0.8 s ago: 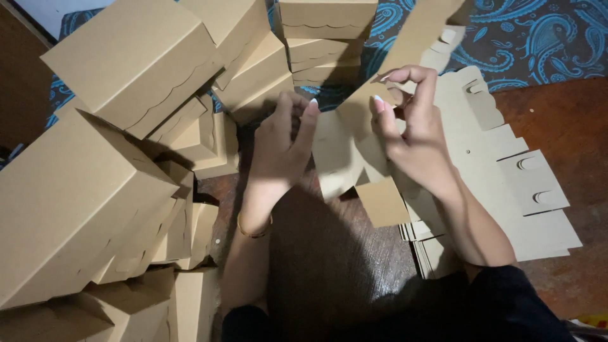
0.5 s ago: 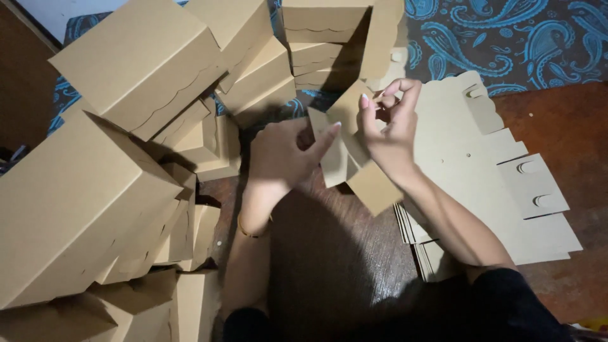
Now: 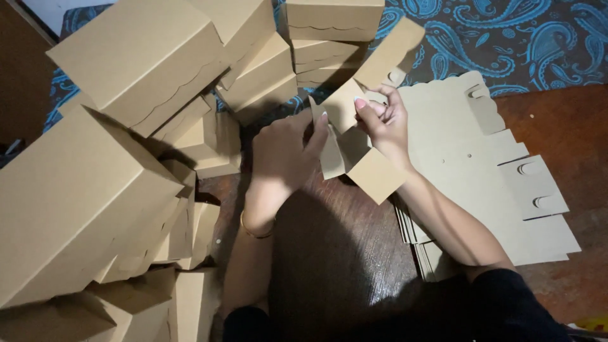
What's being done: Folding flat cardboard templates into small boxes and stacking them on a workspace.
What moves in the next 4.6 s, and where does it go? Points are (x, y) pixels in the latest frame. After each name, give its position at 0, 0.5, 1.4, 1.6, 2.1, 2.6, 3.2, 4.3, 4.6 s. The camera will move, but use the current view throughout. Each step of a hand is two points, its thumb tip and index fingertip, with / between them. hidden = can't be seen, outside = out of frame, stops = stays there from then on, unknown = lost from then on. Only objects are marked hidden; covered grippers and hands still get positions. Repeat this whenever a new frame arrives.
brown cardboard box template with scalloped flap: (350, 128) (345, 125) (372, 128) (374, 125) (379, 128) (389, 119) (402, 118) (373, 133) (355, 121)
left hand: (326, 117)/(315, 140) (318, 112)/(307, 119) (346, 120)/(338, 127) (352, 125)/(344, 130) (348, 127)/(336, 138) (357, 128)/(347, 138) (367, 119)/(352, 117) (332, 142)/(325, 108) (304, 151)/(295, 116)
right hand: (359, 102)/(370, 95) (349, 114)/(354, 108) (371, 130)/(369, 147) (368, 131)/(362, 146) (366, 140)/(358, 140) (360, 126)/(357, 150) (374, 111)/(366, 130) (343, 145)/(341, 136) (312, 150)/(311, 147)

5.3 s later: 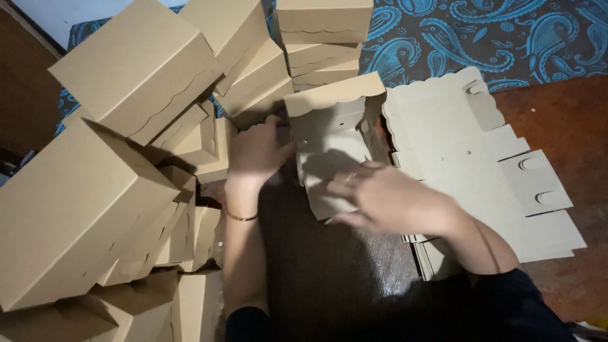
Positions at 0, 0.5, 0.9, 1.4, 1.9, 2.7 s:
brown cardboard box template with scalloped flap: (337, 141) (336, 139) (319, 138) (316, 103) (316, 101) (312, 121)
left hand: (294, 146)/(277, 126) (361, 183)/(338, 165) (391, 192)/(361, 200) (355, 125)/(347, 158) (344, 121)/(356, 132) (340, 120)/(353, 126)
right hand: (330, 212)/(339, 200) (369, 149)/(389, 153) (372, 136)/(389, 152) (373, 120)/(377, 123) (360, 120)/(358, 119) (359, 120)/(367, 122)

